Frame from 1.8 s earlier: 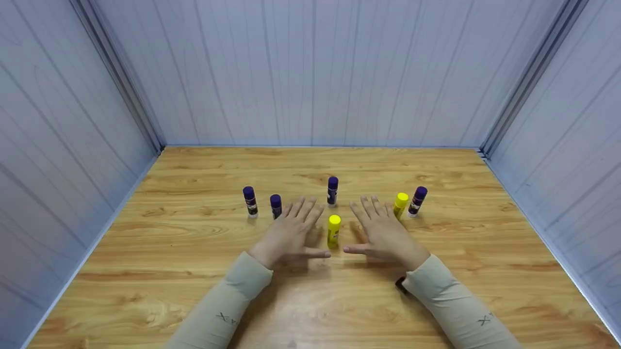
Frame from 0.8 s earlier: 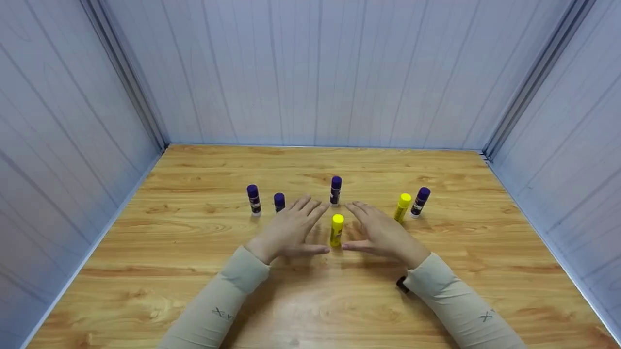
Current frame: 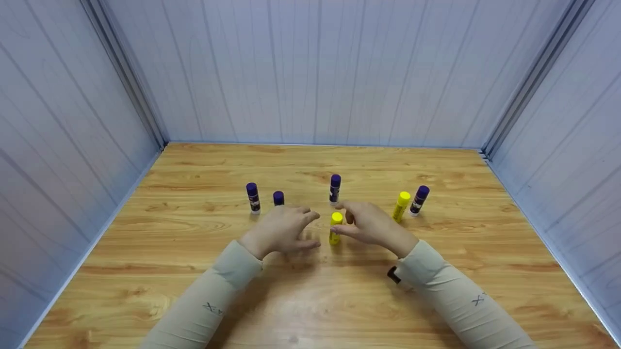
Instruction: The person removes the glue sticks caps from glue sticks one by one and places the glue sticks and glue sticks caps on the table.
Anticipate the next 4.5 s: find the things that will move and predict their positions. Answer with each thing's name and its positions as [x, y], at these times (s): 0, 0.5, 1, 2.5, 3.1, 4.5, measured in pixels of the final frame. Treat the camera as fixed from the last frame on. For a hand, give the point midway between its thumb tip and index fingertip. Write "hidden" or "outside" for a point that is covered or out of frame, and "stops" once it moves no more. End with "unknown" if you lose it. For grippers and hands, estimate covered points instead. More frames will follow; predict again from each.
yellow glue stick: [335, 233] [335, 233] [334, 225] [336, 220] [336, 221] [318, 215]
yellow glue stick cap: [337, 218] [338, 219] [348, 217] [350, 218] [349, 221] [369, 218]
left hand: [316, 228] [315, 229] [324, 221] [329, 214] [330, 214] [308, 213]
right hand: [328, 216] [329, 222] [337, 218] [343, 219] [342, 220] [365, 220]

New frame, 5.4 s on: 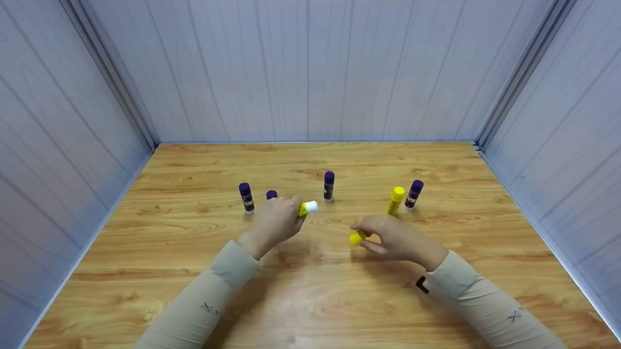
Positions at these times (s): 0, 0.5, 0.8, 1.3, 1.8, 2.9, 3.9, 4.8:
yellow glue stick: [304, 208] [300, 203] [299, 201] [305, 199] [311, 209] [314, 264] stops
yellow glue stick cap: [356, 238] [353, 258] [352, 265] stops
left hand: [297, 211] [304, 208] [308, 202] [306, 202] [316, 208] [311, 260] [302, 241] [261, 177]
right hand: [353, 235] [351, 258] [351, 265] [349, 269] stops

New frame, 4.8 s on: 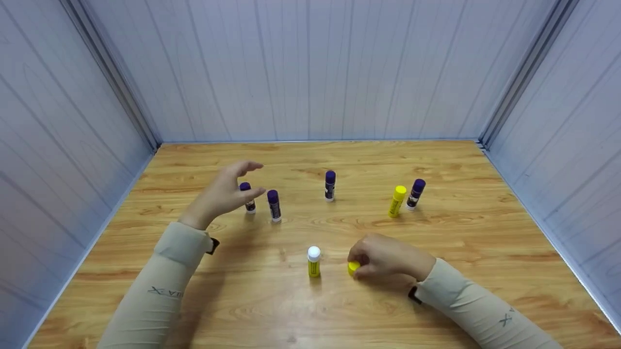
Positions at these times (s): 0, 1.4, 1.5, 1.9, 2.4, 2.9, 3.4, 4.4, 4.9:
purple glue stick: [249, 203] [249, 203] [249, 202] [247, 201] [243, 190] [257, 176] [285, 182] [320, 199] [330, 203]
purple glue stick cap: [245, 187] [245, 189] [245, 189] [245, 189] [242, 176] [262, 165] [295, 171] [335, 196] [343, 202]
left hand: [261, 177] [246, 197] [246, 197] [246, 195] [243, 186] [259, 177] [286, 180] [321, 198] [329, 202]
right hand: [351, 271] [350, 271] [350, 270] [349, 269] [349, 268] [348, 261] [349, 220] [340, 196] [335, 203]

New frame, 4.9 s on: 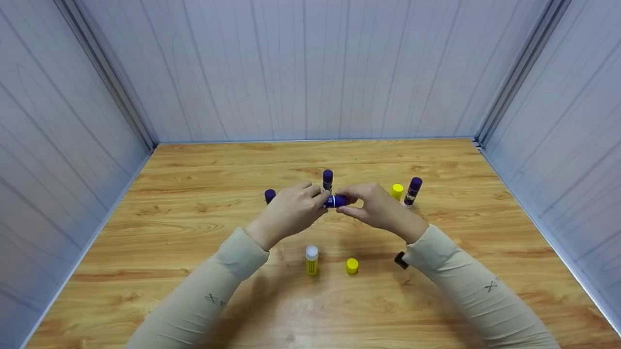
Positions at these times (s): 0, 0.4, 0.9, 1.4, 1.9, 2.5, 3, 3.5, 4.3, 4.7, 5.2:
purple glue stick: [327, 202] [326, 199] [323, 203] [324, 206] [298, 199] [299, 198] [298, 193] [299, 192] [301, 190] [300, 191] [309, 199]
purple glue stick cap: [341, 201] [339, 198] [334, 202] [335, 205] [358, 200] [354, 207] [349, 226] [348, 239] [350, 249] stops
left hand: [326, 200] [324, 198] [317, 199] [317, 202] [289, 200] [289, 199] [297, 197] [309, 196] [305, 193] [305, 195] [314, 199]
right hand: [332, 202] [330, 200] [325, 206] [326, 208] [350, 202] [347, 207] [345, 227] [343, 240] [345, 249] stops

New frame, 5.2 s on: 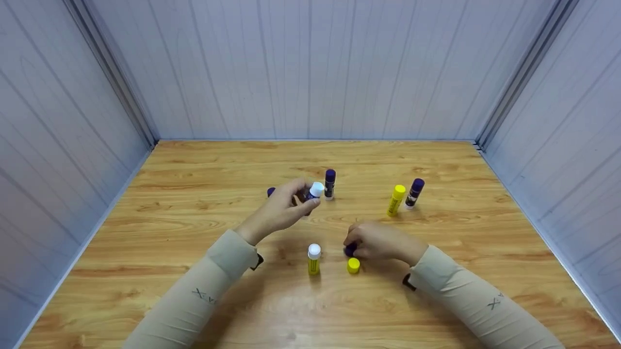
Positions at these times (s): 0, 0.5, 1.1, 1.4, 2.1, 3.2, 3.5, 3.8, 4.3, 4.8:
purple glue stick: [311, 198] [313, 228] [312, 239] stops
purple glue stick: [275, 206] [275, 206] [275, 206] [275, 206] [275, 206] [275, 206] [276, 206] [276, 206] [274, 198] [276, 186]
purple glue stick cap: [271, 191] [271, 191] [271, 191] [271, 191] [271, 191] [271, 191] [273, 193] [272, 194] [272, 187] [277, 177]
left hand: [317, 198] [314, 227] [312, 238] [311, 238] [297, 185] [274, 204] [274, 207] [273, 207] [273, 197] [276, 188]
right hand: [346, 250] [346, 250] [346, 251] [346, 251] [346, 250] [346, 250] [346, 250] [347, 249] [347, 249] [347, 237]

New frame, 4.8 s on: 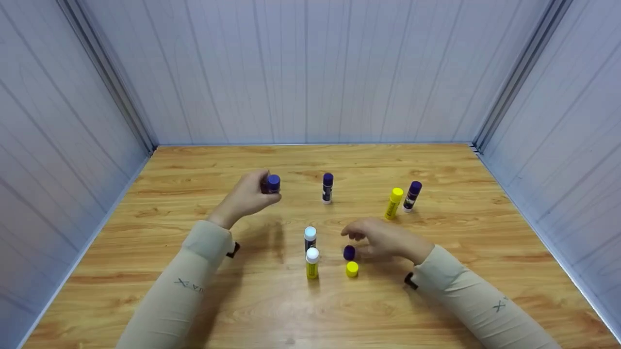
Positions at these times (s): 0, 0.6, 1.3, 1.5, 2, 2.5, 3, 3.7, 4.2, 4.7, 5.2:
purple glue stick: [273, 191] [299, 192] [322, 202] [324, 206] [325, 207] [328, 207] [329, 205] [321, 205] [309, 200] [303, 194] [296, 190]
purple glue stick cap: [274, 181] [307, 183] [338, 198] [343, 204] [344, 205] [345, 206] [340, 204] [343, 203] [350, 205] [347, 214] [346, 228]
left hand: [274, 192] [301, 196] [325, 206] [328, 208] [330, 209] [330, 208] [323, 203] [314, 204] [301, 201] [304, 198] [308, 193]
right hand: [346, 241] [346, 210] [336, 201] [336, 201] [336, 206] [336, 206] [332, 205] [336, 204] [343, 205] [341, 212] [342, 228]

